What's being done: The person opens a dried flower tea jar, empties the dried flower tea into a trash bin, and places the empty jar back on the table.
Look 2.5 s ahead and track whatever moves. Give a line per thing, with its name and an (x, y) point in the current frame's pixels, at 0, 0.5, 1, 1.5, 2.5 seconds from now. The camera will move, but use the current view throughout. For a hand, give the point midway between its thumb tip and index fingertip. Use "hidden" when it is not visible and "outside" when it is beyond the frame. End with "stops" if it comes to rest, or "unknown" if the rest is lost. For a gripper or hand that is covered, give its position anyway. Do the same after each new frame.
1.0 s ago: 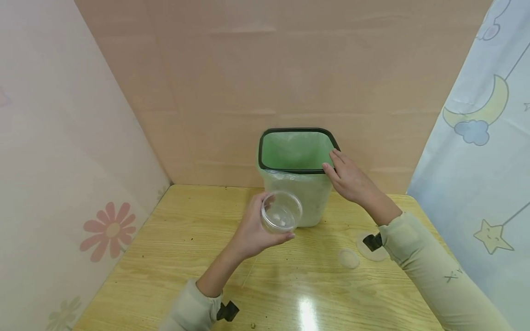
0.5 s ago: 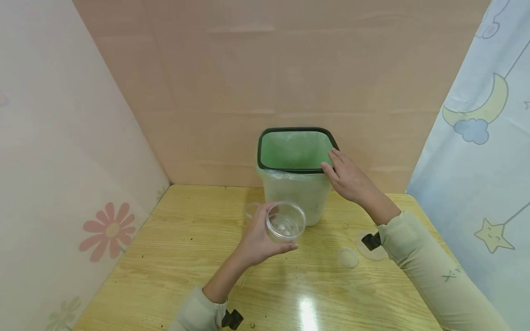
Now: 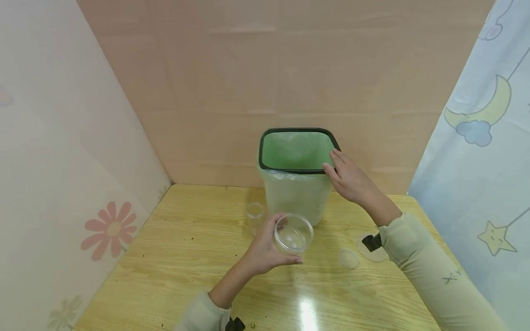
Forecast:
wide clear plastic jar: (293, 235) (295, 243) (299, 249) (299, 252) (297, 254)
left hand: (300, 240) (301, 246) (305, 252) (304, 254) (300, 257)

